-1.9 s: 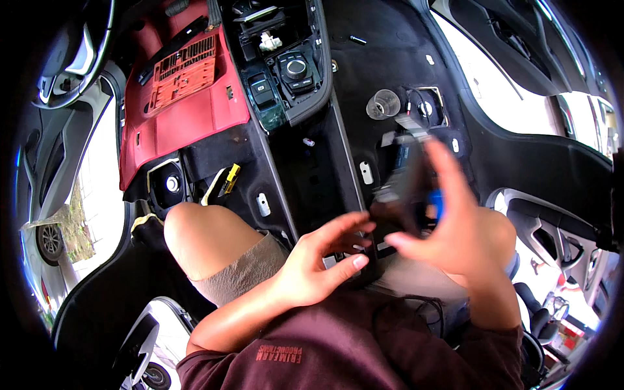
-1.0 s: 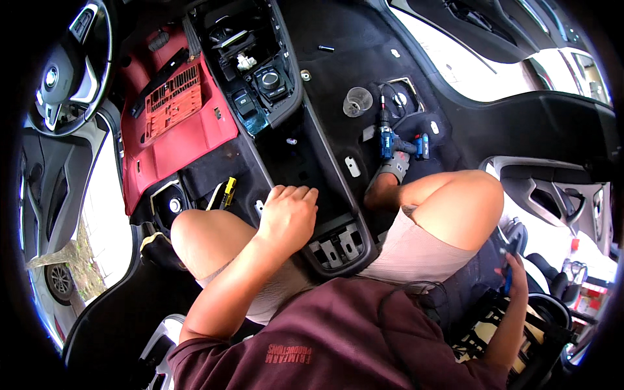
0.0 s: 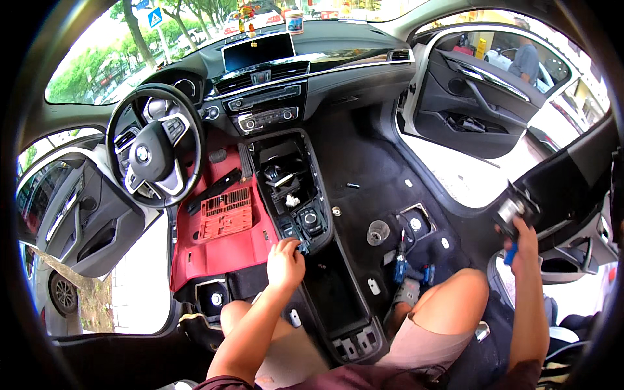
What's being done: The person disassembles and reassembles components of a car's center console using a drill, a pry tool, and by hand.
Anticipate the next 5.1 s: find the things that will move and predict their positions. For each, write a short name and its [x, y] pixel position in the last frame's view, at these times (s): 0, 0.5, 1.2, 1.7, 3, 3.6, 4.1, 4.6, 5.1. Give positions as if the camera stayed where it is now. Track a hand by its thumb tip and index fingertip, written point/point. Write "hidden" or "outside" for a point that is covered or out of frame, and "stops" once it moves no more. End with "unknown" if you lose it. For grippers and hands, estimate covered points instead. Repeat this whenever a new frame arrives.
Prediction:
black plastic trim piece: [517, 208] [353, 38] [325, 22] hidden hidden hidden hidden hidden hidden
blue-handled pry tool: [511, 253] [369, 57] [330, 39] [382, 121] [384, 201] stops
blue cordless drill: [403, 268] [403, 268] hidden hidden [397, 272] [424, 202] [384, 180] [338, 244] [335, 241]
left hand: [297, 251]/[298, 244] [306, 259]/[299, 242] [306, 259]/[298, 242] [301, 261]/[296, 243] [300, 245]/[294, 233] [339, 273]/[333, 265] [332, 273]/[314, 266] [338, 270]/[328, 265] [340, 268]/[330, 263]
right hand: [514, 218]/[509, 214] [361, 36]/[362, 41] [319, 28]/[331, 30] [374, 124]/[372, 123] [401, 248]/[402, 244] [429, 208]/[431, 209] [402, 172]/[393, 164] [359, 231]/[353, 223] [356, 225]/[349, 220]

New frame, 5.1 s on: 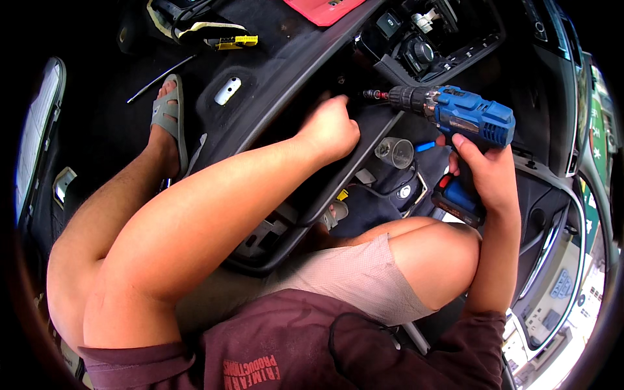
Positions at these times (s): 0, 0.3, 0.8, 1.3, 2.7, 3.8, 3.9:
blue cordless drill: [466, 115] [468, 114] [466, 116] [465, 117] [453, 94] [450, 115] [454, 116]
left hand: [346, 121]/[343, 101] [346, 120]/[342, 100] [347, 120]/[342, 100] [348, 122]/[343, 102] [344, 112]/[342, 97] [344, 100]/[343, 88] [345, 99]/[343, 88]
right hand: [454, 136]/[452, 120] [456, 134]/[453, 117] [454, 135]/[452, 123] [451, 141]/[449, 122] [439, 126]/[441, 118] [440, 144]/[443, 118] [442, 146]/[445, 121]

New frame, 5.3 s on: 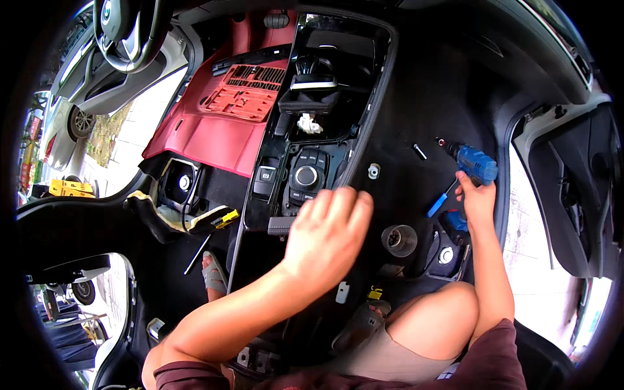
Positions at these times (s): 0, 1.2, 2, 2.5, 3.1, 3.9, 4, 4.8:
blue cordless drill: [474, 164] [399, 96] [393, 82] [392, 81] [397, 81] [393, 87] [397, 88] [407, 83]
left hand: [355, 225]/[360, 199] [341, 218]/[337, 211] [344, 219]/[339, 214] unknown
right hand: [459, 171]/[462, 169] [409, 105]/[392, 60] [410, 89]/[375, 48] [406, 89]/[374, 47] [412, 86]/[380, 45] [409, 93]/[378, 50] [413, 94]/[381, 51] [421, 83]/[386, 45]

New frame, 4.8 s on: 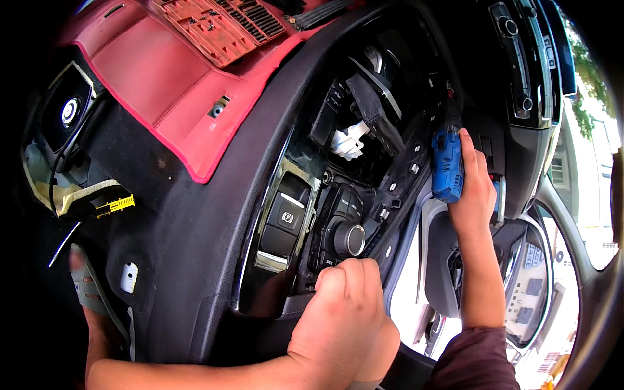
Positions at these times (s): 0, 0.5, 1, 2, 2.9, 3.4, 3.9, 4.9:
blue cordless drill: [448, 163] [448, 161] [445, 154] [438, 145] [434, 181] [418, 131] [415, 124] [412, 138]
left hand: [359, 298]/[349, 288] [355, 306]/[339, 301] [347, 299]/[348, 282] [421, 49]/[421, 45] [400, 32]/[400, 31] [421, 51]/[428, 62] [425, 50]/[432, 60] [412, 35]/[413, 41]
right hand: [454, 169]/[466, 127] [453, 169]/[465, 125] [445, 163]/[467, 123] [430, 156]/[454, 131] [435, 181]/[468, 148] [428, 142]/[451, 99] [424, 135]/[448, 93] [415, 151]/[454, 106]

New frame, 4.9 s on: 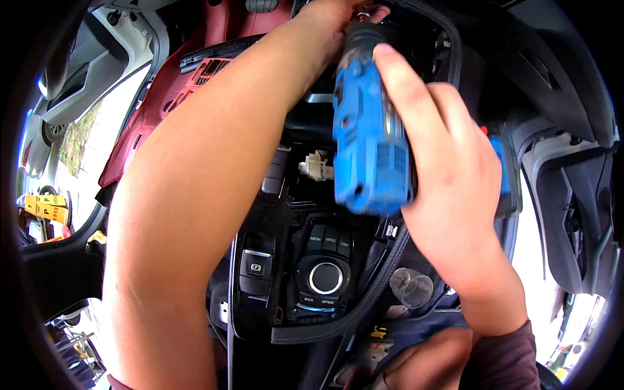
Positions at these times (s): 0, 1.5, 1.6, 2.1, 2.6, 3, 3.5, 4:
blue cordless drill: [371, 132] [389, 190] [397, 188] [393, 194] [390, 196] [393, 196] [393, 201] [362, 95]
left hand: outside/[371, 0] [325, 10]/outside [336, 11]/outside [339, 9]/outside outside [351, 2]/outside outside outside/[364, 2]
right hand: [403, 136]/[387, 54] [397, 177]/[413, 126] [402, 176]/[420, 127] [399, 179]/[417, 128] [398, 181]/[415, 129] [400, 180]/[418, 127] [403, 184]/[417, 129] [400, 96]/[349, 33]

